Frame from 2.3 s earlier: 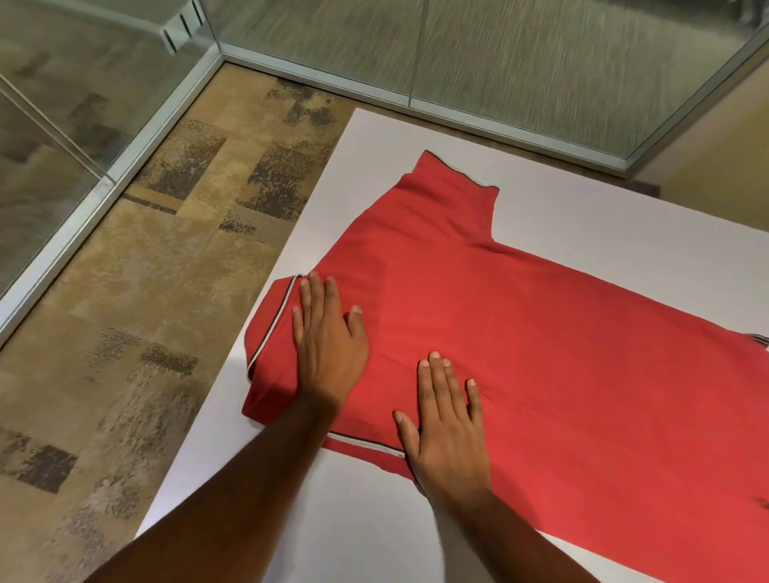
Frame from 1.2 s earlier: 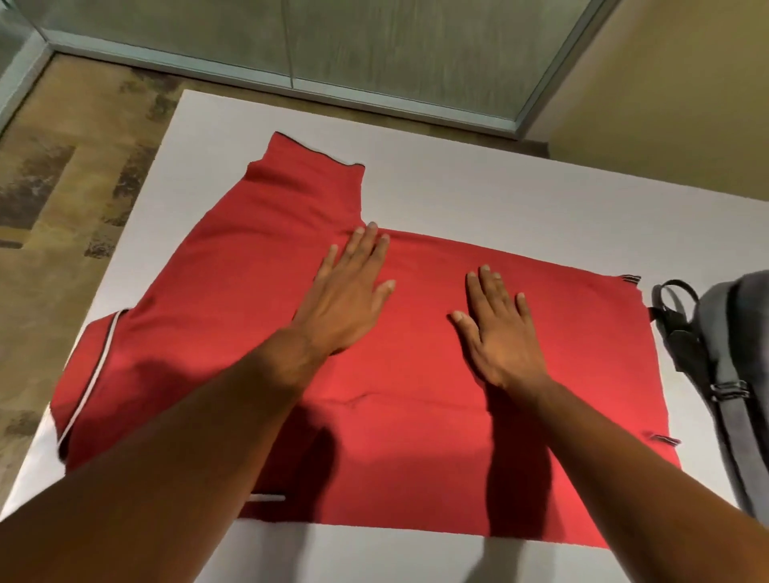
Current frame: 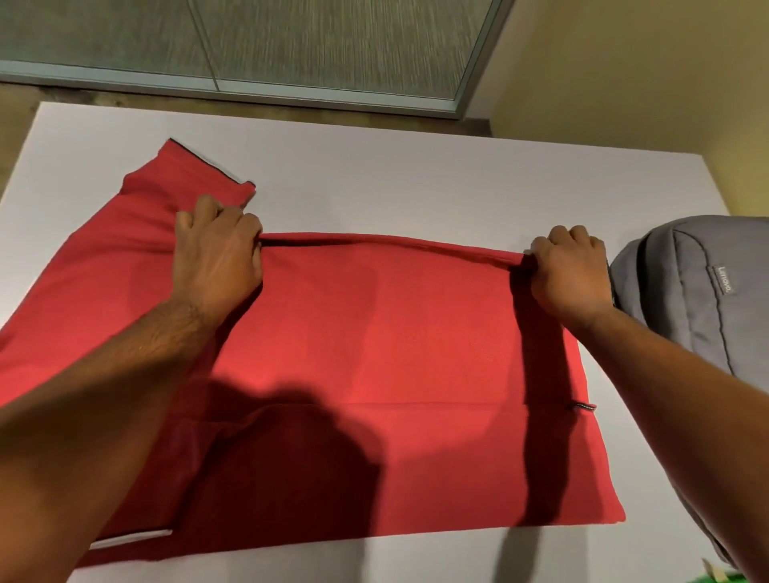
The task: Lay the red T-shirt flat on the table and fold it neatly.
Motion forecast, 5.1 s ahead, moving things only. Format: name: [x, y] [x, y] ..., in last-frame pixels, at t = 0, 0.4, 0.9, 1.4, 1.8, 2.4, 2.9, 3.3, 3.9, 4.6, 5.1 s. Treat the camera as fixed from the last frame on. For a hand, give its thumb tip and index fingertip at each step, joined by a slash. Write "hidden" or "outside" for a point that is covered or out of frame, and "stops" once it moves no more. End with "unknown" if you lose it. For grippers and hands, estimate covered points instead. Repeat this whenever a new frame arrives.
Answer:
red polo T-shirt: [306, 379] [270, 423] [253, 437] [252, 441] [255, 440] [279, 433] [279, 433] [279, 433] [279, 433] [232, 457] [218, 460]
left hand: [246, 243]/[244, 243] [223, 335]/[238, 318] [221, 392]/[229, 383] [224, 412]/[224, 403] [234, 411]/[222, 412] [378, 366]/[365, 315] [378, 366]/[366, 314] [367, 365]/[366, 316] [318, 348]/[281, 307] [149, 336]/[119, 285] [83, 462]/[35, 424]
right hand: [549, 274]/[545, 265] [583, 375]/[572, 364] [585, 406]/[573, 390] [589, 413]/[579, 404] [592, 417]/[586, 412] [435, 352]/[456, 313] [539, 346]/[583, 326] [375, 359]/[389, 317] [374, 361]/[396, 320] stops

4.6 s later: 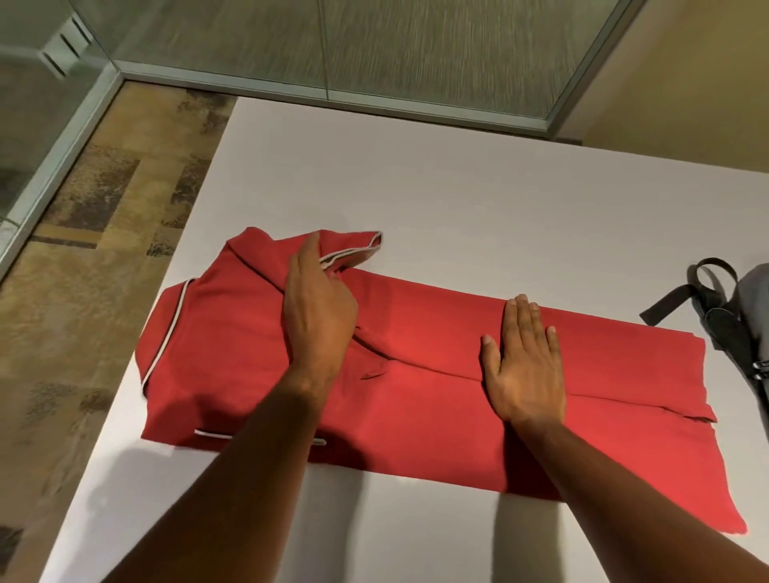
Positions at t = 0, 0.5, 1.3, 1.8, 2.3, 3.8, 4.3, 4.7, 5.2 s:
red polo T-shirt: [415, 375] [402, 377] [394, 386] [384, 380] [386, 373] [395, 366] [370, 368] [385, 374] [388, 375]
left hand: [326, 282]/[313, 237] [273, 370]/[245, 334] [183, 369]/[156, 336] [204, 389]/[185, 357] [225, 227]/[220, 241] [228, 235]/[222, 226] [271, 285]/[282, 275] [279, 415]/[307, 377] [296, 415]/[303, 374]
right hand: [494, 336]/[517, 302] [493, 336]/[516, 303] [374, 315]/[397, 281] stops

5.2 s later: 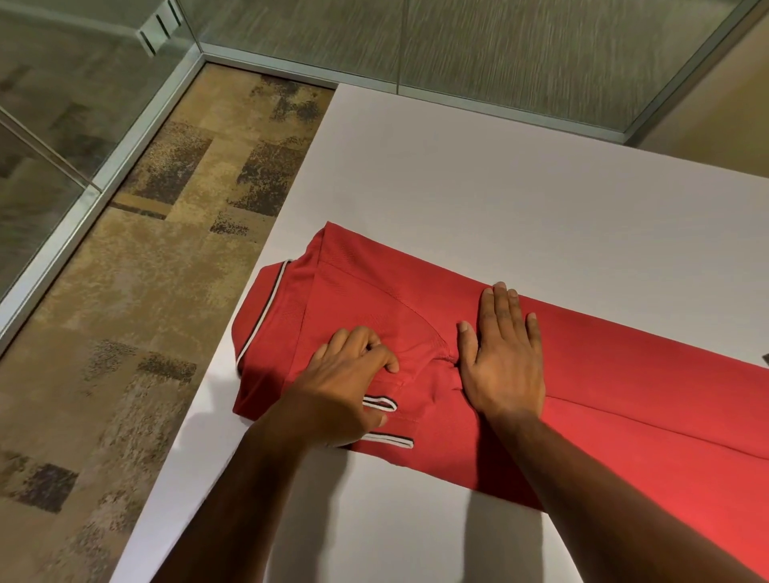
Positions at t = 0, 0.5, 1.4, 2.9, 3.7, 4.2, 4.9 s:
left hand: [386, 412]/[397, 371] [376, 369]/[386, 374] [417, 255]/[423, 260] [347, 260]/[337, 249] [439, 277]/[432, 262] [399, 294]/[387, 254] [372, 282]/[355, 239]
right hand: [468, 322]/[492, 291] [469, 322]/[493, 291] [469, 322]/[492, 292] [472, 323]/[493, 293] [472, 321]/[492, 292] [474, 315]/[491, 285] [419, 320]/[425, 287]

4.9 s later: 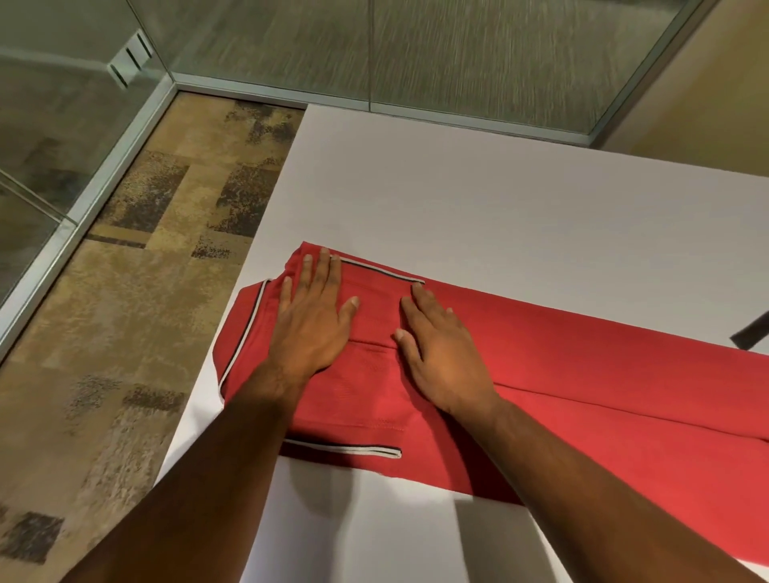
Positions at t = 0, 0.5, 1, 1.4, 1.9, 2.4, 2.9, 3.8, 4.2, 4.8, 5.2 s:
red polo T-shirt: [493, 387] [490, 386] [493, 387] [471, 386] [471, 386] [471, 386] [471, 386] [518, 391] [540, 399] [433, 377] [413, 375]
left hand: [352, 295]/[331, 254] [345, 349]/[362, 307] [324, 341]/[325, 342] [398, 313]/[382, 277] [545, 365]/[525, 315] [561, 374]/[533, 323] [745, 402]/[711, 348] outside outside [562, 341]/[566, 305] [503, 331]/[509, 293]
right hand: [399, 329]/[404, 296] [434, 357]/[434, 357] [417, 364]/[418, 341] [408, 354]/[421, 314] [581, 369]/[598, 336] [751, 407]/outside outside outside outside [562, 477]/[560, 433] [491, 479]/[493, 432]

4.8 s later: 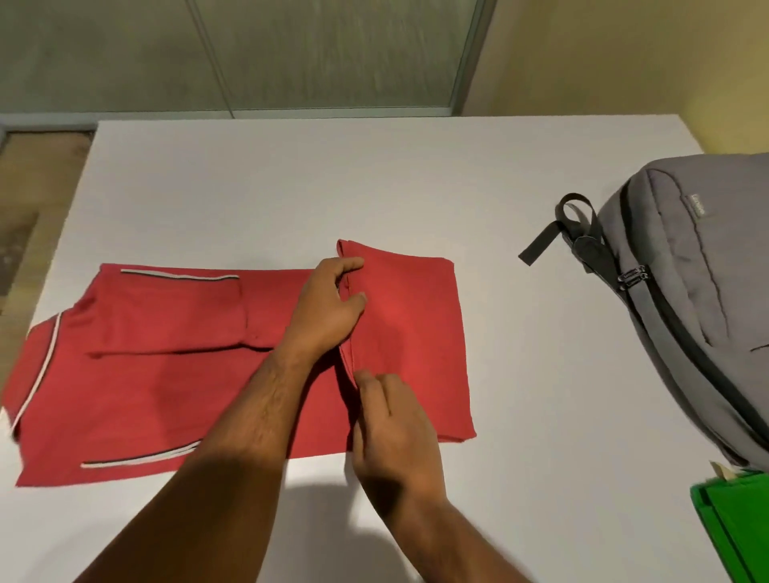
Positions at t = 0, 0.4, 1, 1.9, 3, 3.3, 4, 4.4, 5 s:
red polo T-shirt: [258, 361] [240, 364] [232, 366] [232, 365] stops
left hand: [362, 295]/[362, 262] [310, 300]/[310, 263] [305, 305]/[302, 275] [353, 304]/[322, 267] [355, 377]/[337, 330] [351, 381]/[334, 331] [237, 331]/[222, 293] [123, 287]/[98, 257] [120, 279]/[107, 282]
right hand: [367, 415]/[355, 377] [313, 437]/[299, 394] [332, 373]/[332, 356] [399, 303]/[425, 273] [378, 379]/[394, 336] [379, 381]/[395, 336] [307, 382]/[318, 351] [74, 529]/[95, 452] [109, 463]/[93, 453]

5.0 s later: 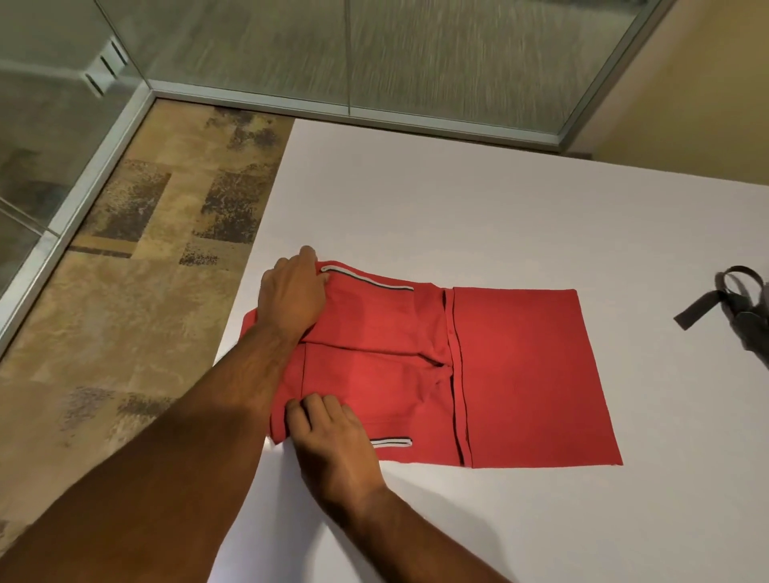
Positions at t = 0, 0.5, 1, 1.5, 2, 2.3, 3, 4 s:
red polo T-shirt: [427, 367] [487, 370] [543, 387] [545, 384] [537, 385] [541, 387] [533, 377] [521, 377]
left hand: [323, 270]/[310, 269] [449, 233]/[434, 227] [631, 267]/[600, 261] [572, 291]/[556, 305] [551, 280]/[555, 274] [494, 282]/[473, 291] [453, 285]/[439, 277] [514, 392]/[508, 352]
right hand: [315, 429]/[297, 416] [415, 447]/[416, 404] [618, 452]/[629, 442] [659, 458]/[666, 490] [650, 469]/[650, 453] [623, 448]/[641, 446] [627, 448]/[645, 440] [541, 417]/[540, 380]

